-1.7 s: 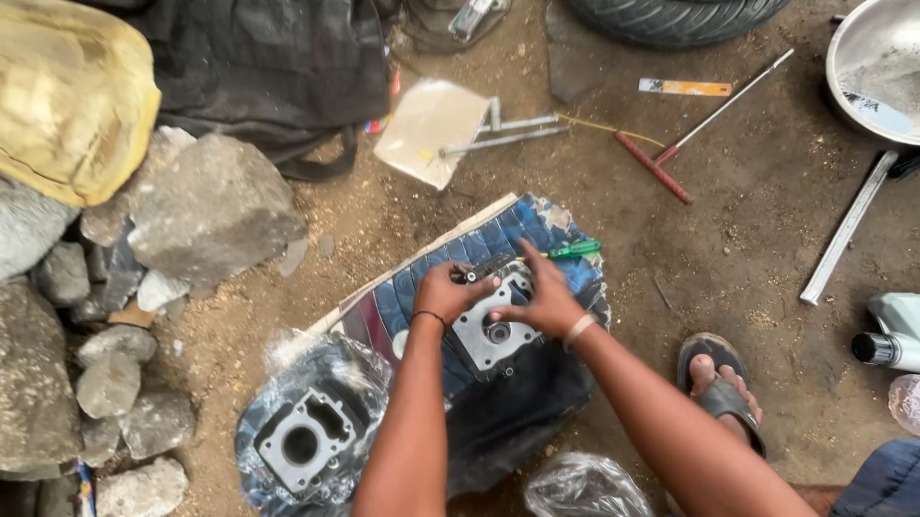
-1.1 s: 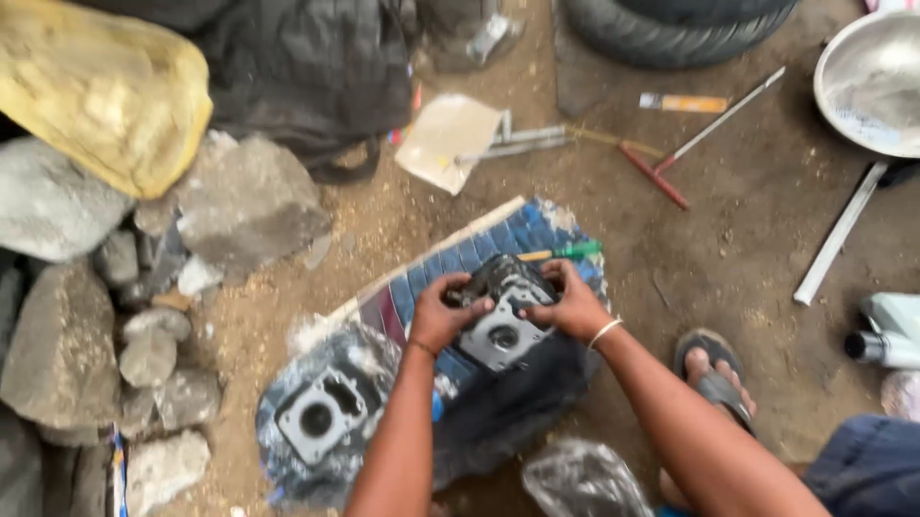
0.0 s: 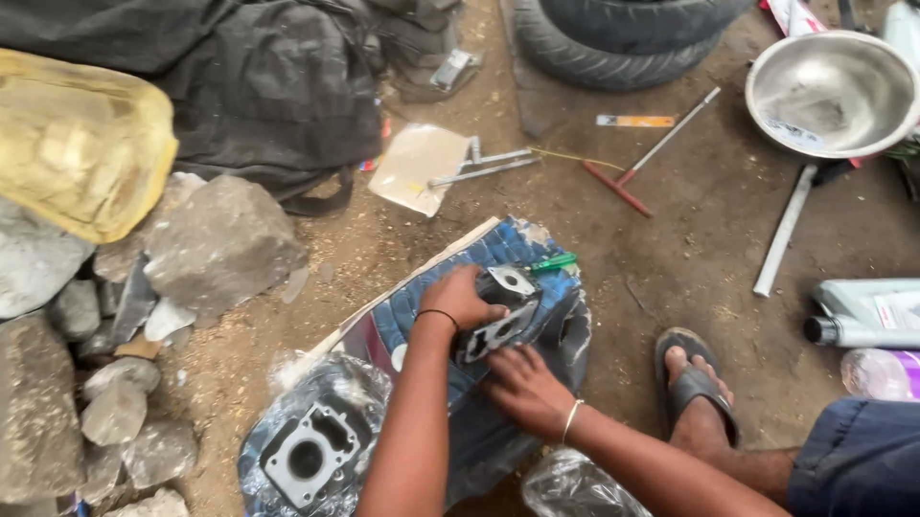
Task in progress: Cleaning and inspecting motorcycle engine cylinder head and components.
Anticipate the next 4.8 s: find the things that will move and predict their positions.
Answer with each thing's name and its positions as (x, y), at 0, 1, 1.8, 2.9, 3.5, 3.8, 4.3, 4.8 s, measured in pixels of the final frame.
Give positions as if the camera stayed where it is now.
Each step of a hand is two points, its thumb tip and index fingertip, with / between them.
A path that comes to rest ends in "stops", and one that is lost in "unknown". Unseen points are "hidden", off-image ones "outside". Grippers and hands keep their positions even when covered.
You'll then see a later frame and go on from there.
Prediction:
left hand: (507, 314)/(478, 270) (509, 328)/(498, 263) (507, 325)/(489, 267) (504, 320)/(484, 272) (510, 316)/(485, 263) (510, 315)/(482, 267) (505, 311)/(475, 263) (500, 309)/(475, 264)
right hand: (505, 400)/(486, 384) (518, 334)/(515, 275) (509, 333)/(502, 278) (508, 346)/(499, 271) (519, 313)/(504, 271) (510, 333)/(498, 266) (514, 332)/(492, 266) (499, 330)/(508, 268)

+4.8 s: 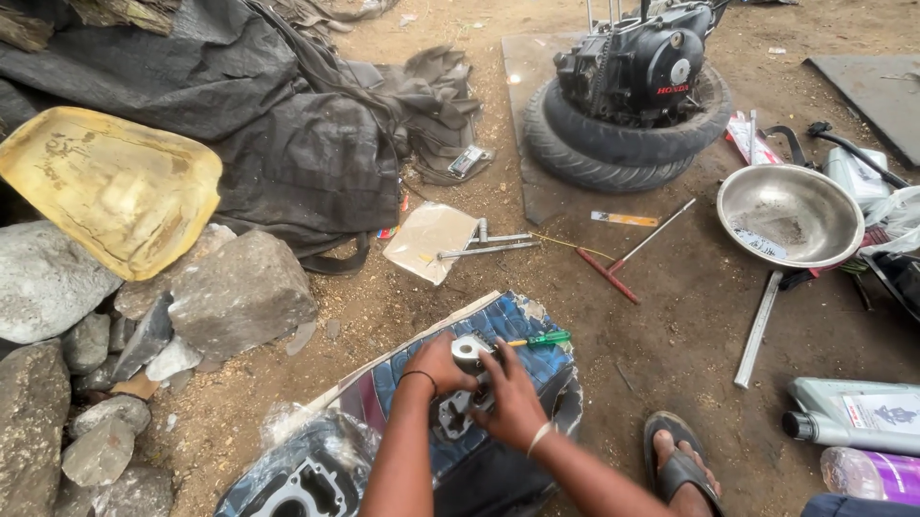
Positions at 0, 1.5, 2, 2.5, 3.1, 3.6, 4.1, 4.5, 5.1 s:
black finned cylinder head with silver face: (463, 385) (467, 383) (462, 377) (462, 377) (459, 395) (458, 401) (449, 410) (442, 408) (433, 408)
thin steel engine valve: hidden (525, 418) (502, 424) (487, 419) (481, 415) (475, 411) (462, 409) (457, 402) hidden
left hand: (474, 391)/(452, 346) (483, 396)/(445, 340) (475, 395)/(442, 339) (477, 394)/(441, 337) (477, 390)/(441, 354) (477, 379)/(444, 356) (456, 374)/(432, 366) (451, 368)/(428, 366) (444, 367)/(421, 364)
right hand: (472, 412)/(483, 350) (527, 434)/(538, 441) (508, 438)/(510, 435) (495, 430)/(495, 428) (488, 427)/(488, 417) (482, 419)/(482, 411) (465, 420)/(462, 406) (461, 409)/(457, 401) (444, 400)/(450, 390)

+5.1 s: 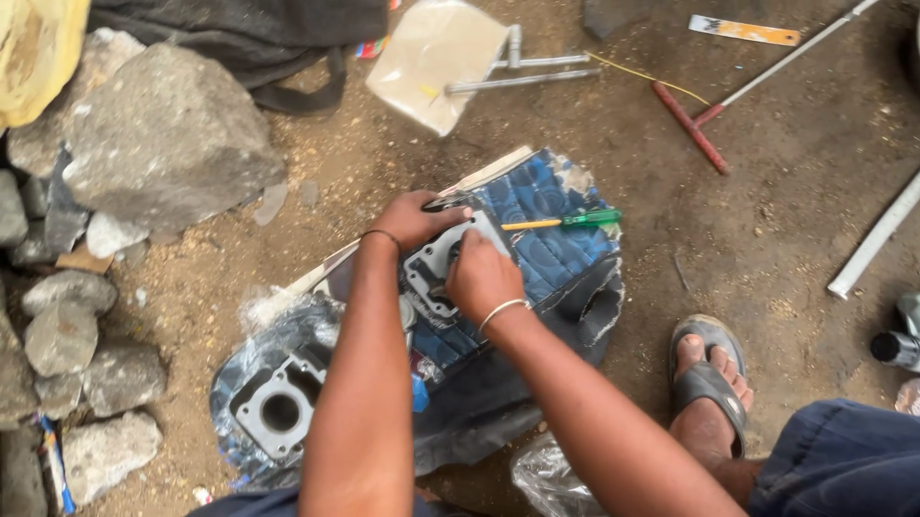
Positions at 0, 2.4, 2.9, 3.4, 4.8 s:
black finned cylinder head with silver face: (451, 261) (482, 227) (477, 228) (473, 245) (434, 300)
left hand: (466, 216)/(441, 206) (504, 221)/(477, 170) (499, 223)/(471, 176) (497, 186)/(465, 199) (428, 252)/(431, 250)

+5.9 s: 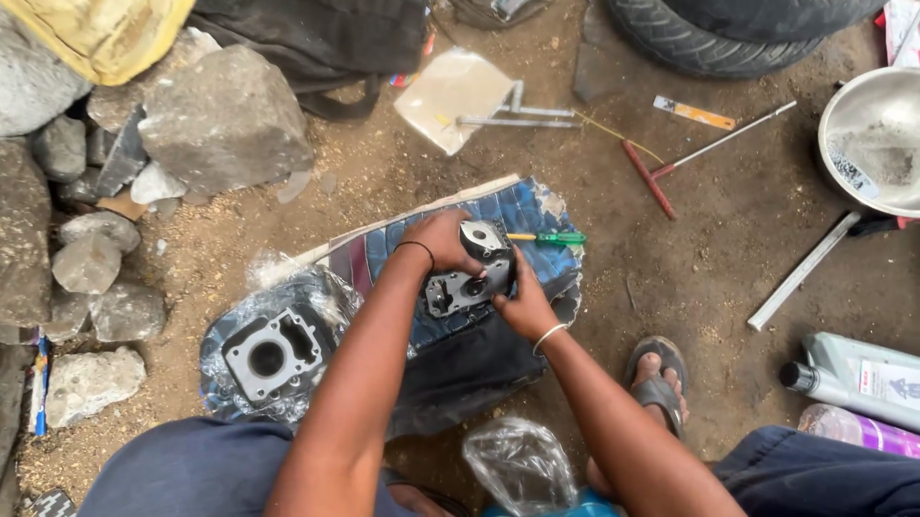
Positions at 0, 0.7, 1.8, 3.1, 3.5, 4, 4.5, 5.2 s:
black finned cylinder head with silver face: (470, 270) (468, 270) (452, 273) (489, 277) (498, 282) (494, 277) (498, 278) (502, 279)
thin steel engine valve: hidden (493, 332) (470, 270) hidden hidden hidden hidden hidden
left hand: (478, 278)/(466, 217) (476, 273)/(456, 240) (464, 236)/(432, 230) (521, 274)/(491, 224) (524, 276)/(489, 225) (529, 272)/(495, 220) stops
right hand: (496, 297)/(515, 243) (499, 343)/(507, 342) (470, 272)/(482, 282) (495, 295)/(535, 234) (507, 317)/(536, 243) (499, 295)/(539, 245) (510, 314)/(541, 241) (515, 328)/(531, 315)

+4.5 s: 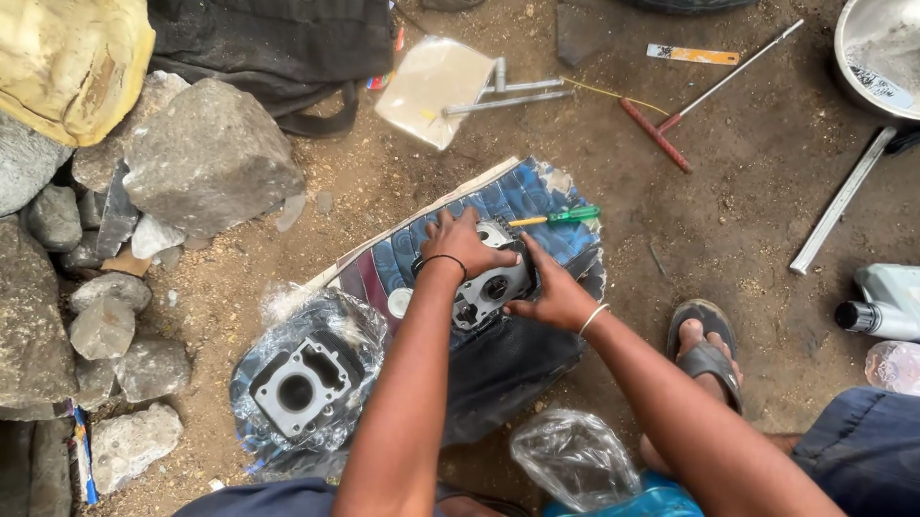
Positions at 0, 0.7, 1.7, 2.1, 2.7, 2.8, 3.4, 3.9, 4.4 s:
right hand: (505, 311)/(523, 228) (514, 324)/(528, 307) (517, 314)/(540, 304) (504, 306)/(543, 237) (509, 299)/(502, 218) (512, 308)/(503, 220) (506, 301)/(506, 226) (491, 284)/(503, 225) (495, 291)/(505, 229)

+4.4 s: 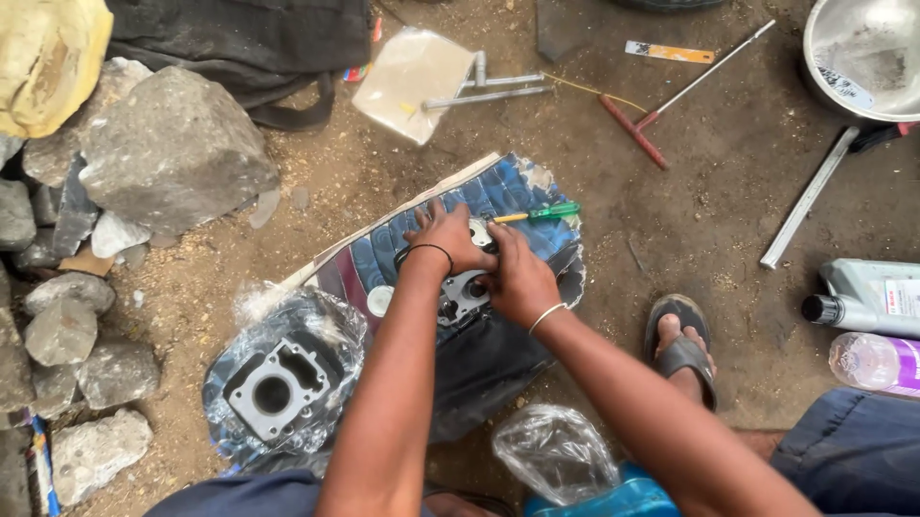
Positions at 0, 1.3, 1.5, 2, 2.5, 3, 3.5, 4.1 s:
thin steel engine valve: hidden hidden hidden hidden hidden (513, 341) (485, 294) (480, 285)
left hand: (493, 268)/(461, 213) (495, 265)/(464, 212) (497, 265)/(465, 215) (499, 263)/(468, 213) (498, 263)/(467, 219) (498, 254)/(463, 214) (494, 245)/(458, 204) (496, 242)/(460, 210)
right hand: (481, 287)/(490, 224) (488, 313)/(502, 220) (487, 312)/(501, 220) (478, 290)/(503, 220) (489, 303)/(517, 256) (518, 348)/(536, 332) (485, 311)/(504, 302) (474, 297)/(492, 289)

